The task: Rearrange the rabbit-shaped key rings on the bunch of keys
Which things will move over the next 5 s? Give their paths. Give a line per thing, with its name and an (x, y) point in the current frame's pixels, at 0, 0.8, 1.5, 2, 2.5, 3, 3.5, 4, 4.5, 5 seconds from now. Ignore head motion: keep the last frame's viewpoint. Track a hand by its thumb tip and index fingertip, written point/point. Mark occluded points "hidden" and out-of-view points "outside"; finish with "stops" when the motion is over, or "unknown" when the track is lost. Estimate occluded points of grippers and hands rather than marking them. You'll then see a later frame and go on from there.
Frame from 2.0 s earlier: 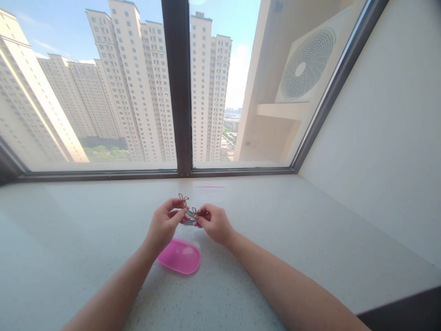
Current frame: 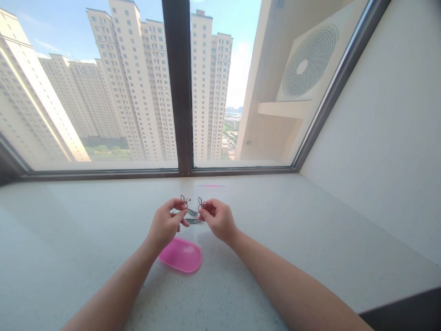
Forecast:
left hand: (189, 209)/(186, 206) (187, 208)/(184, 207) (188, 208)/(183, 204) (186, 208)/(184, 203) (185, 211)/(187, 193) (187, 211)/(188, 193) (187, 210)/(189, 205) stops
right hand: (200, 211)/(202, 210) (199, 213)/(199, 214) (205, 204)/(206, 207) (205, 205)/(206, 208) (206, 204)/(206, 202) (204, 207)/(204, 205) (203, 208)/(205, 209) (206, 205)/(207, 206) (203, 210)/(204, 210) (206, 207)/(207, 209)

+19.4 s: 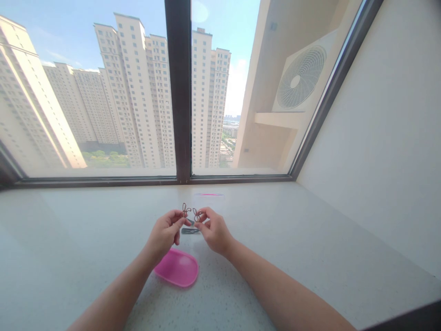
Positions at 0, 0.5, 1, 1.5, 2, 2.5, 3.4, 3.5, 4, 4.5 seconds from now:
rabbit-shaped metal wire clip: (185, 211) (186, 212) (190, 215) (189, 222) (193, 232) (204, 217) (220, 200) (220, 200) (217, 203) (216, 205)
rabbit-shaped metal wire clip: (196, 215) (195, 219) (195, 220) (194, 220) (196, 230) (206, 218) (219, 202) (219, 202) (218, 205) (219, 205)
left hand: (188, 217)/(186, 218) (189, 216)/(187, 218) (193, 223)/(193, 222) (193, 222)/(194, 231) (195, 225)/(196, 234) (192, 224)/(199, 209) (196, 231)/(203, 208) (196, 230)/(203, 209) (195, 228)/(203, 209) (195, 225)/(202, 208)
right hand: (197, 225)/(196, 216) (193, 229)/(193, 225) (192, 228)/(186, 231) (190, 231)/(191, 223) (195, 223)/(196, 225) (207, 210)/(206, 210) (225, 196)/(223, 195) (226, 195)/(224, 195) (223, 196)/(222, 198) (223, 195)/(222, 201)

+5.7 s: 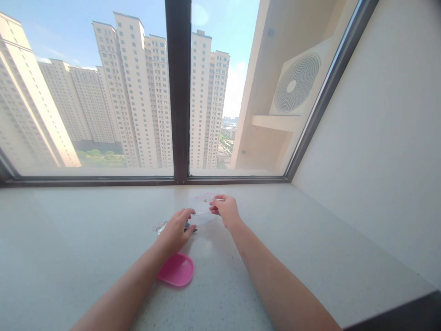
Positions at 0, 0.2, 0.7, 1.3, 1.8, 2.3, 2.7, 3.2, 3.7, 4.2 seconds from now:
rabbit-shaped metal wire clip: (209, 202) (208, 204) (203, 216) (203, 216) (203, 216) (203, 216) (203, 216) hidden hidden hidden
rabbit-shaped metal wire clip: (212, 207) (211, 208) (209, 215) (209, 215) (209, 215) (209, 215) (209, 215) hidden hidden hidden
white hair clip: (160, 228) (160, 228) (160, 228) (160, 228) (164, 227) (167, 229) (168, 224) (183, 223) (176, 212) (176, 217)
white hair clip: hidden hidden hidden (168, 229) (168, 229) (169, 231) (171, 224) (191, 219) (191, 225) (193, 226)
left hand: (193, 226)/(196, 216) (192, 225)/(196, 215) (191, 224)/(194, 206) (157, 219)/(159, 222) (170, 232)/(166, 229) (164, 236)/(166, 230) (167, 228)/(169, 228) (190, 223)/(191, 223) (179, 209)/(182, 215) (178, 213)/(180, 221)
right hand: (212, 201)/(214, 198) (209, 203)/(211, 199) (215, 200)/(215, 205) (200, 227)/(199, 228) (190, 242)/(190, 241) (191, 241)/(192, 241) (191, 241)/(191, 240) (189, 219)/(189, 231) (191, 223)/(191, 230) (192, 228)/(199, 231)

